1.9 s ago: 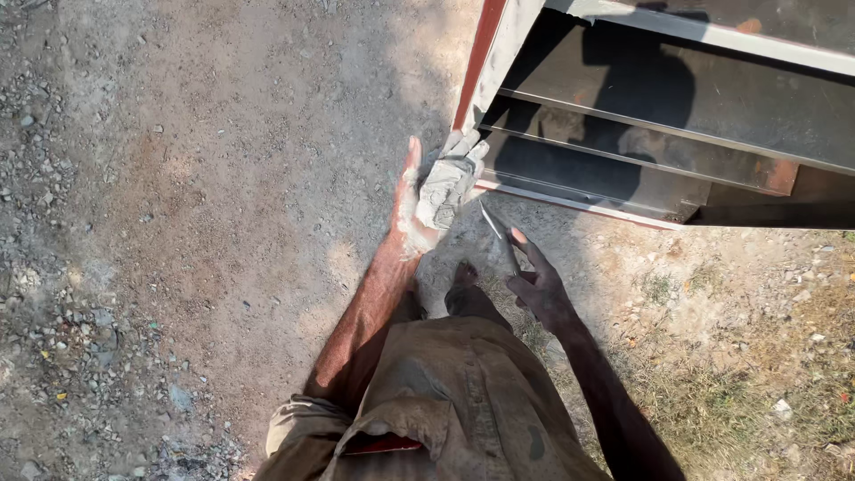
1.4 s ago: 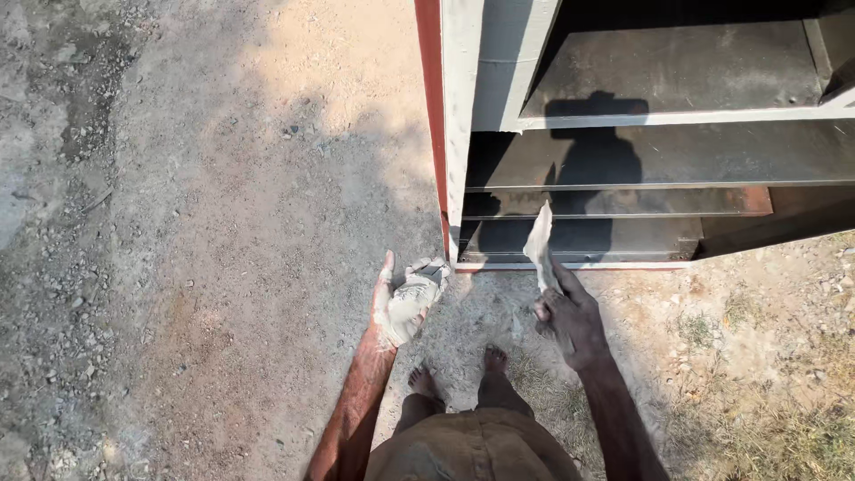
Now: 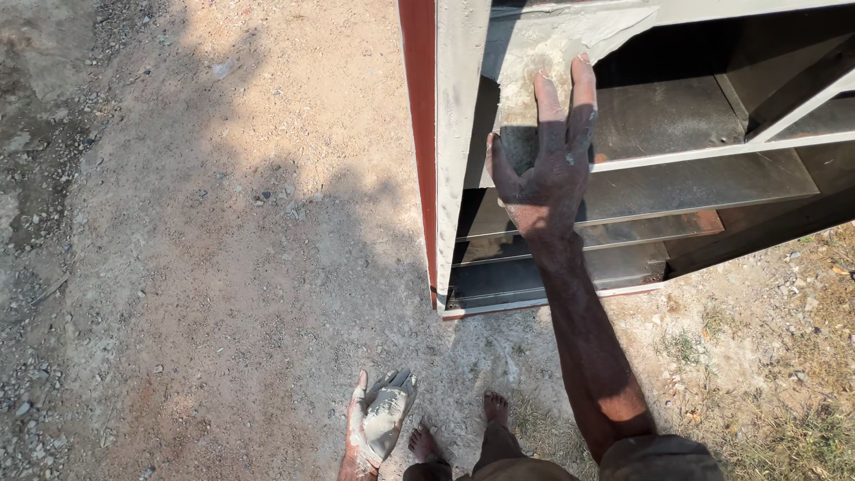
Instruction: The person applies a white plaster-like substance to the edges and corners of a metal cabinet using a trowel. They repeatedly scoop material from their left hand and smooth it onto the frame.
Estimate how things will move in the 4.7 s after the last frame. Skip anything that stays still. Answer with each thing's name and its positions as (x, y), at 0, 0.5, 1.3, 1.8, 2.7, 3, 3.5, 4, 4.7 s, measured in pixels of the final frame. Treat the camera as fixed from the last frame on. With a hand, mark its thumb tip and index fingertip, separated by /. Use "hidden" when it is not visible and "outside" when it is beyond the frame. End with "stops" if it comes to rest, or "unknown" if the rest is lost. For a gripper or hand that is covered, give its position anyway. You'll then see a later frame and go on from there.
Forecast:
T-shaped putty scraper: (541, 60) (526, 94) (513, 171) (513, 197) (508, 336) (584, 303) (712, 120) (670, 100) (558, 141)
lump of white putty: (385, 414) (387, 412) (367, 442) (384, 422) (435, 324) (515, 332) (458, 345) (438, 382) (448, 419)
left hand: (357, 379)/(392, 375) (361, 372)/(396, 369) (343, 398)/(376, 396) (357, 388)/(386, 380) (383, 305)/(430, 270) (471, 283)/(515, 304) (412, 306)/(468, 287) (395, 361)/(434, 335) (393, 407)/(426, 362)
right hand: (490, 134)/(540, 84) (483, 152)/(523, 105) (479, 206)/(504, 172) (491, 224)/(511, 198) (523, 379)/(516, 328) (620, 332)/(580, 306) (739, 200)/(742, 132) (743, 161)/(703, 92) (626, 170)/(575, 125)

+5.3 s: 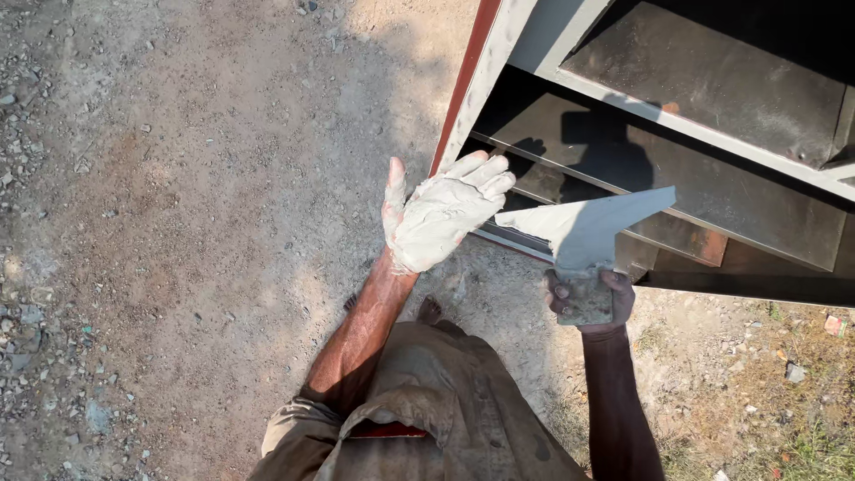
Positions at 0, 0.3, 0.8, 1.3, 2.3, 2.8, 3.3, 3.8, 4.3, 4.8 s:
T-shaped putty scraper: (584, 243) (534, 257) (525, 249) outside outside (644, 8) (532, 133) (485, 251) (482, 238) outside
lump of white putty: (441, 218) (430, 247) (398, 226) (324, 277) (318, 268) (298, 268) (297, 271) (391, 244) (387, 211) (338, 265)
left hand: (389, 158)/(480, 157) (399, 191)/(467, 194) (368, 178)/(422, 175) (293, 236)/(339, 236) (295, 228)/(338, 232) (268, 228)/(313, 230) (271, 233)/(316, 235) (369, 191)/(424, 200) (350, 168)/(407, 163) (313, 225)/(354, 227)
right hand: (608, 274)/(569, 248) (525, 291)/(521, 257) (510, 269)/(535, 234) (563, 12)/outside (551, 0)/outside (548, 63)/(613, 18) (497, 168)/(534, 131) (473, 287)/(482, 243) (472, 268)/(496, 234) (557, 41)/outside

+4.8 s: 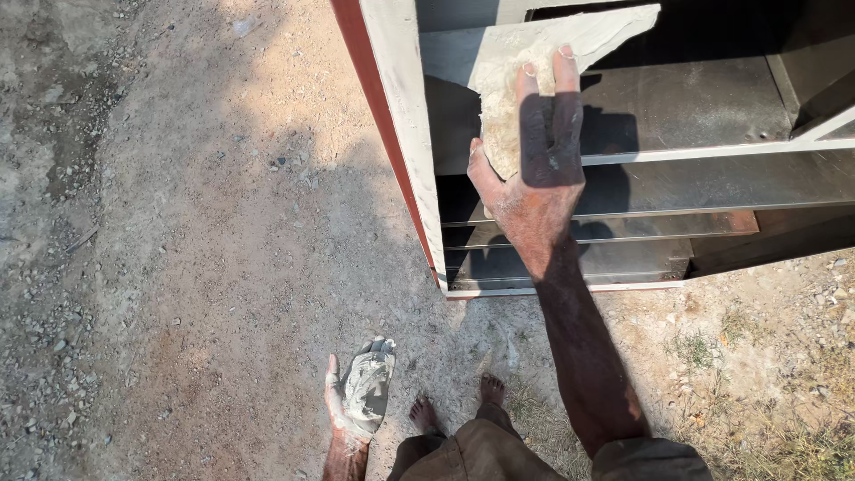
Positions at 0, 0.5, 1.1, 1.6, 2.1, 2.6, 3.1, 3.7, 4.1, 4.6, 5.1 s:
T-shaped putty scraper: (518, 73) (502, 29) (525, 119) (515, 245) (503, 397) (560, 381) (590, 305) (558, 303) (598, 315) (557, 312) (625, 203)
lump of white putty: (367, 385) (354, 379) (344, 388) (359, 375) (481, 344) (547, 362) (573, 277) (448, 298) (474, 295) (518, 249) (452, 343)
left hand: (332, 355)/(370, 340) (319, 347)/(357, 334) (311, 356)/(350, 344) (327, 339)/(367, 326) (472, 282)/(523, 297) (461, 270)/(523, 239) (460, 278)/(506, 258) (407, 278)/(446, 253) (432, 252)/(492, 243) (501, 207)/(521, 218) (432, 294)/(457, 301)
right hand: (477, 143)/(527, 77) (469, 104)/(500, 40) (470, 171)/(506, 130) (505, 271)/(521, 240) (537, 398)/(492, 367) (610, 375)/(584, 397) (592, 346)/(587, 276) (570, 345)/(563, 298) (621, 337)/(605, 330) (583, 329)/(540, 326) (605, 250)/(638, 184)

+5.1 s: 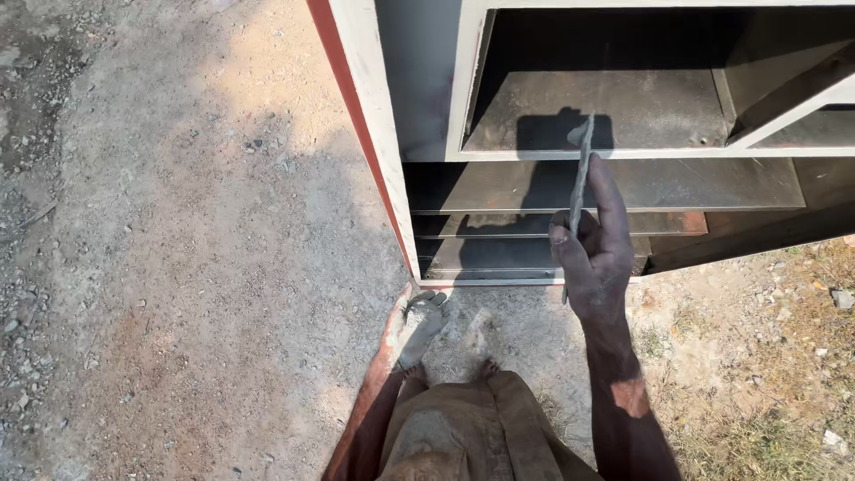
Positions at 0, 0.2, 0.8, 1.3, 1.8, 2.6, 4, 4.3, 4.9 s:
T-shaped putty scraper: (578, 194) (552, 62) (528, 47) (568, 29) (541, 36) (531, 28) (543, 37) (539, 86) (656, 33)
lump of white putty: (421, 327) (392, 336) (369, 346) (370, 345) (376, 341) (375, 346) (377, 352) (380, 356) (401, 360)
left hand: (403, 280)/(427, 288) (379, 295)/(407, 300) (354, 307)/(381, 311) (358, 303)/(384, 310) (363, 302)/(388, 308) (360, 305)/(389, 312) (366, 312)/(392, 318) (366, 314)/(394, 319) (386, 320)/(413, 325)
right hand: (559, 236)/(592, 178) (511, 129)/(573, 76) (480, 107)/(534, 60) (515, 92)/(582, 54) (491, 108)/(556, 71) (486, 93)/(550, 50) (506, 103)/(559, 61) (503, 129)/(565, 87) (597, 75)/(671, 48)

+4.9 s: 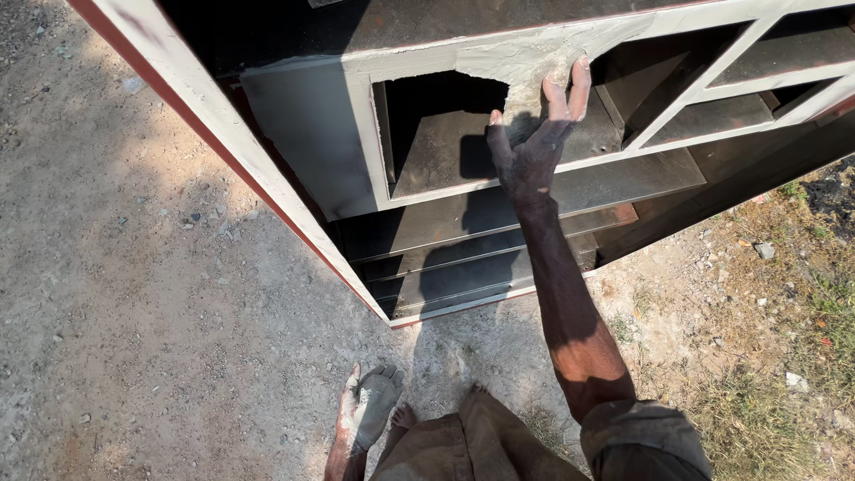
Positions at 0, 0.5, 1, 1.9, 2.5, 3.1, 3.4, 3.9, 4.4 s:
T-shaped putty scraper: (534, 69) (542, 79) (549, 87) (542, 79) (545, 187) (494, 314) (596, 190) (546, 104) (459, 246)
lump of white putty: (375, 404) (397, 385) (392, 394) (397, 385) (406, 331) (457, 284) (437, 285) (409, 354) (355, 369)
left hand: (354, 365)/(382, 364) (394, 365)/(403, 348) (374, 360)/(399, 360) (378, 352)/(403, 350) (381, 305)/(406, 292) (414, 267)/(452, 240) (396, 259)/(434, 234) (372, 334)/(396, 321) (293, 351)/(334, 301)
right hand: (495, 109)/(548, 81) (514, 137)/(557, 95) (520, 155)/(559, 112) (518, 140)/(560, 94) (555, 215)/(543, 179) (512, 357)/(503, 305) (615, 247)/(623, 183) (607, 177)/(564, 95) (493, 301)/(439, 249)

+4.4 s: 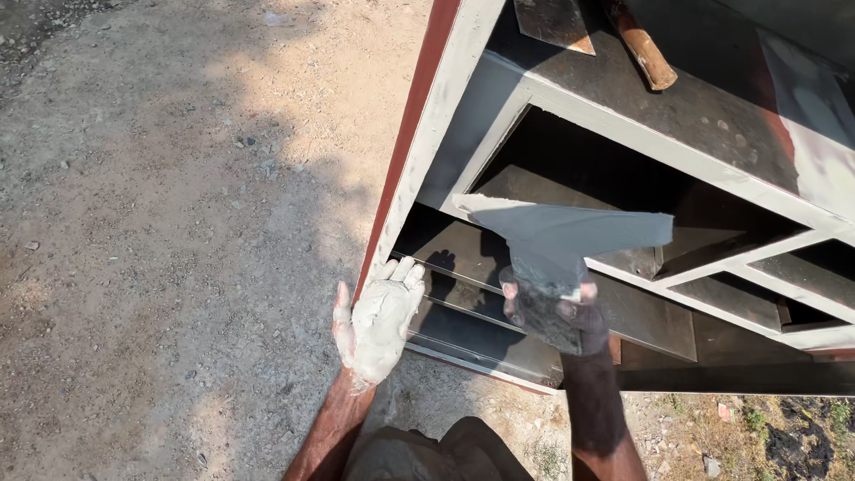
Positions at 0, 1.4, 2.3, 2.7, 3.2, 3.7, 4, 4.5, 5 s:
T-shaped putty scraper: (550, 247) (547, 181) (494, 353) (549, 363) (701, 305) (694, 201) (701, 217) (696, 205) (697, 194)
lump of white putty: (382, 321) (331, 346) (464, 309) (522, 322) (500, 333) (428, 356) (424, 350) stops
left hand: (342, 278)/(397, 256) (302, 309)/(352, 300) (435, 261)/(491, 266) (533, 288)/(542, 291) (491, 291)/(513, 306) (422, 312)/(446, 322) stops
right hand: (556, 303)/(532, 243) (502, 212)/(535, 186) (480, 375)/(497, 327) (547, 401)/(556, 353) (701, 343)/(684, 309) (633, 226)/(711, 221) (633, 256)/(714, 231) (637, 239)/(709, 219) (640, 226)/(714, 211)

